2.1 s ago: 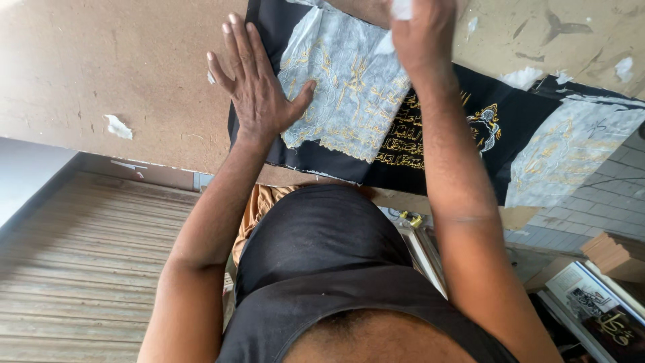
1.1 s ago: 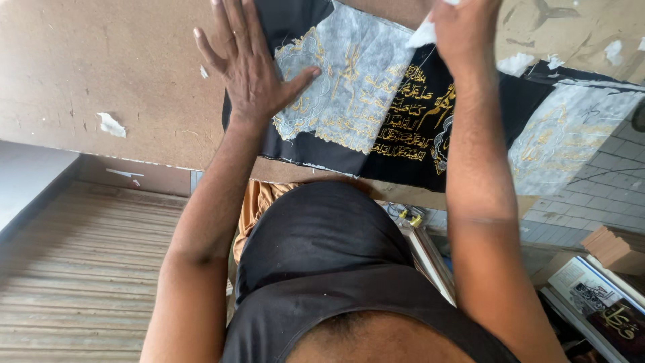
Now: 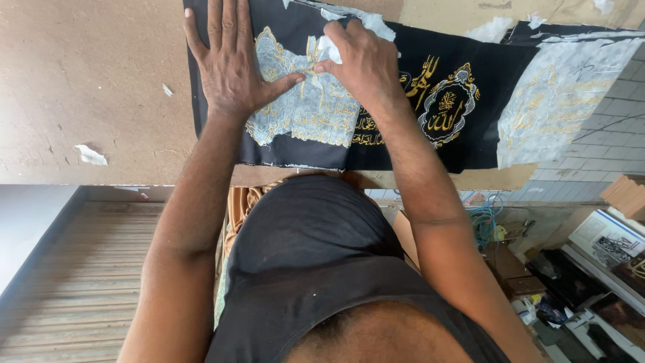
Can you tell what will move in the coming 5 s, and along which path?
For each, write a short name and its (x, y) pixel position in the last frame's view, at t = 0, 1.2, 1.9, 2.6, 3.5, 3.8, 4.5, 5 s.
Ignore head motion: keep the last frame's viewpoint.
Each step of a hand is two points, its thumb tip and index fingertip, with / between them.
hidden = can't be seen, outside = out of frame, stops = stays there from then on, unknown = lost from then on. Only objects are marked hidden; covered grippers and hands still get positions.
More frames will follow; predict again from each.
white backing paper scraps: (333, 48) outside outside hidden hidden hidden hidden hidden
left hand: (310, 81)/outside (307, 75)/outside (302, 85)/outside (286, 62)/(237, 1) (287, 57)/outside (286, 123)/(261, 70) (205, 151)/(171, 102) (174, 181)/(140, 123)
right hand: (320, 68)/(336, 37) outside outside outside (400, 192)/(409, 187) (334, 173)/(370, 132) (264, 185)/(285, 136) (218, 149)/(213, 150)

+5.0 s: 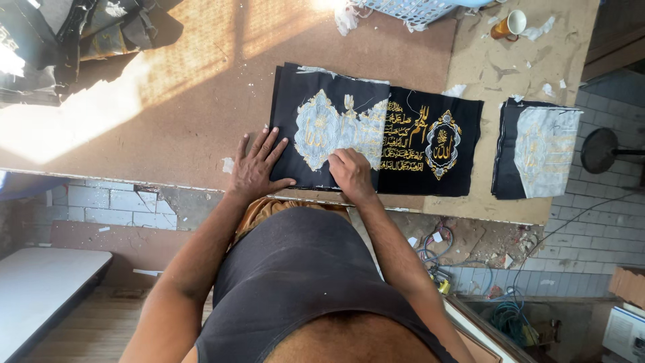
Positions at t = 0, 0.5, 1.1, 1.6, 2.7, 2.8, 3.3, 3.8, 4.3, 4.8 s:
black cloth with gold embroidery: (331, 129) (331, 129) (331, 129) (334, 122) (407, 137) (411, 137) (428, 138) (434, 142) stops
white backing paper scraps: hidden hidden hidden hidden (342, 128) (342, 128) (342, 128) (342, 128) (312, 145) (375, 152)
left hand: (296, 185)/(284, 139) (291, 194)/(283, 141) (286, 173)/(279, 138) (306, 146)/(299, 131) (308, 165)/(279, 142) (312, 163)/(285, 144) (317, 153)/(304, 151) (300, 152)/(294, 149) (305, 174)/(302, 159) (309, 175)/(300, 158)
right hand: (333, 160)/(332, 159) (408, 194)/(410, 195) (322, 176)/(322, 171) (317, 165)/(326, 142) (471, 185)/(476, 184) (473, 187)/(479, 185) (486, 189)/(500, 187) (321, 191)/(330, 167) (313, 161)/(321, 158) (371, 147)/(378, 150)

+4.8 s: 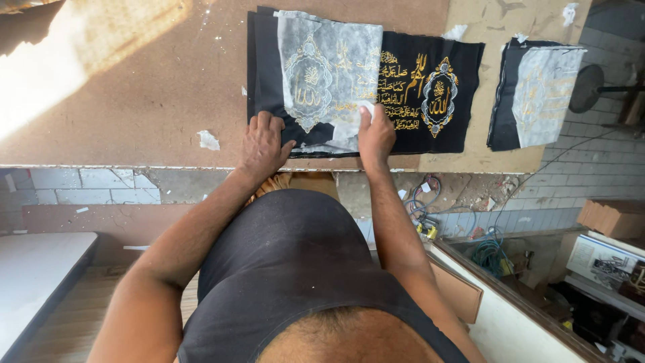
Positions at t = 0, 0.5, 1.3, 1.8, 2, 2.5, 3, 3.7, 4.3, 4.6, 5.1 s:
white backing paper scraps: (364, 111) (379, 134) (420, 152) (351, 147) (402, 156) (339, 165) (328, 147) (356, 161) (389, 163) (359, 158) (370, 158)
left hand: (294, 143)/(282, 125) (307, 136)/(290, 98) (307, 135)/(292, 99) (307, 134)/(292, 99) (307, 136)/(291, 100) (301, 154)/(291, 108) (301, 157)/(291, 108) (294, 150)/(288, 102) (326, 149)/(327, 114) (345, 154)/(353, 120) (346, 147)/(348, 121)
right hand: (360, 106)/(367, 109) (372, 132)/(378, 136) (416, 162)/(423, 165) (347, 155)/(355, 147) (396, 159)/(404, 157) (322, 163)/(336, 158) (322, 142)/(326, 143) (344, 153)/(352, 148) (379, 151)/(387, 150) (359, 152)/(361, 148) (361, 155)/(371, 149)

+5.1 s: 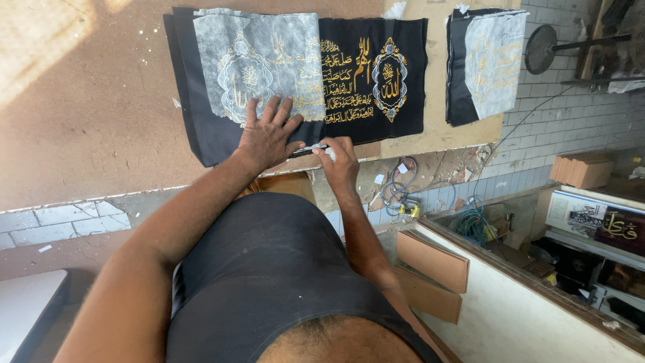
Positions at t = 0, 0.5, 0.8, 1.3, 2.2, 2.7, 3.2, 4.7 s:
white backing paper scraps: (330, 152) (334, 154) (366, 152) (316, 150) (364, 148) (378, 156) (368, 153) (238, 55)
left hand: (301, 146)/(298, 118) (301, 148)/(299, 117) (301, 149)/(299, 117) (300, 153)/(300, 116) (299, 153)/(300, 115) (301, 156)/(300, 116) (300, 155)/(300, 117) (234, 159)/(229, 145)
right hand: (317, 152)/(326, 144) (321, 150)/(331, 142) (354, 140)/(359, 145) (304, 146)/(309, 143) (352, 136)/(358, 135) (366, 143)/(371, 146) (365, 144)/(367, 146) (236, 28)/(246, 31)

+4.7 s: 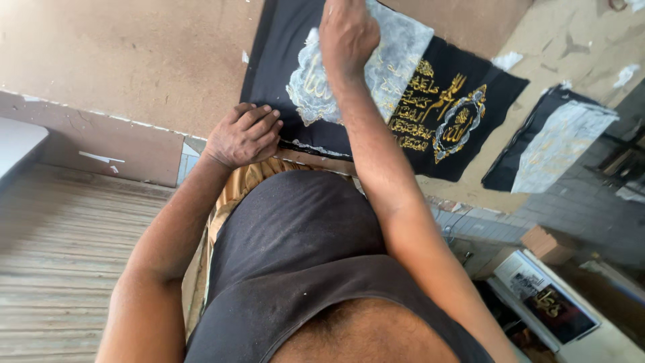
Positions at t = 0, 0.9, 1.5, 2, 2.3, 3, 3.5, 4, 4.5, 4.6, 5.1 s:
black cloth with gold embroidery: (459, 111) (459, 111) (459, 111) (459, 111) (459, 111) (459, 111) (437, 76) (441, 112) (438, 112) (439, 114) hidden
black cloth with gold embroidery: (328, 81) (328, 81) (328, 81) (328, 81) (328, 81) (328, 81) (328, 81) (332, 77) (361, 87) (389, 95) (454, 120)
white backing paper scraps: (328, 25) (368, 37) (438, 57) (481, 47) (531, 36) hidden hidden hidden hidden hidden hidden
left hand: (276, 139)/(278, 125) (367, 66)/outside (371, 62)/outside (368, 65)/outside (369, 62)/outside (290, 83)/(280, 58) (286, 117)/(262, 81) (276, 106)/(263, 103) (337, 114)/(326, 112) (388, 126)/(375, 123) (493, 187)/(495, 174)
right hand: outside/(349, 3) (355, 35)/(374, 27) (427, 46)/(441, 35) (476, 43)/(487, 44) (541, 29)/(546, 38) (360, 22)/outside (427, 122)/(434, 119) (453, 171)/(462, 169) (458, 169)/(477, 167) (455, 173)/(475, 169) (493, 156)/(484, 145)

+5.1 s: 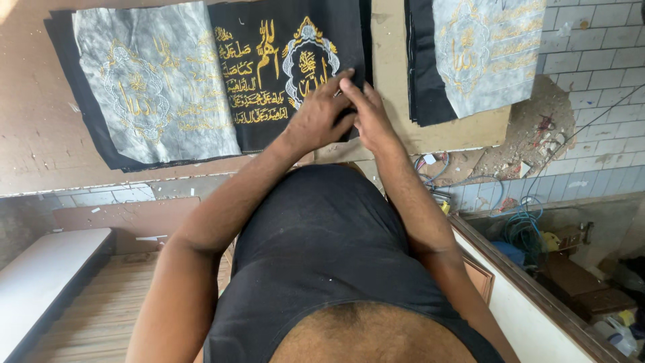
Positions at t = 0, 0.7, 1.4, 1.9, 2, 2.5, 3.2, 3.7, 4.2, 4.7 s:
black cloth with gold embroidery: (290, 73) (306, 72) stops
white backing paper scraps: (156, 86) (156, 86) (127, 152) (128, 133) (134, 122) (192, 96) (230, 139) (173, 151) (95, 80) hidden
left hand: (355, 119)/(349, 104) (131, 130)/(119, 110) (131, 162)/(110, 122) (134, 164)/(112, 122) (132, 164)/(109, 122) (152, 143)/(111, 109) (154, 145)/(112, 111) (144, 147)/(104, 108) (146, 152)/(91, 105) (137, 157)/(93, 108)
right hand: (351, 87)/(345, 80) (351, 89)/(377, 77) (142, 163)/(145, 146) (144, 130)/(150, 128) (152, 118)/(160, 116) (212, 96)/(213, 95) (237, 136)/(244, 125) (174, 135)/(193, 143) (107, 80)/(114, 79) (150, 17)/(166, 15)

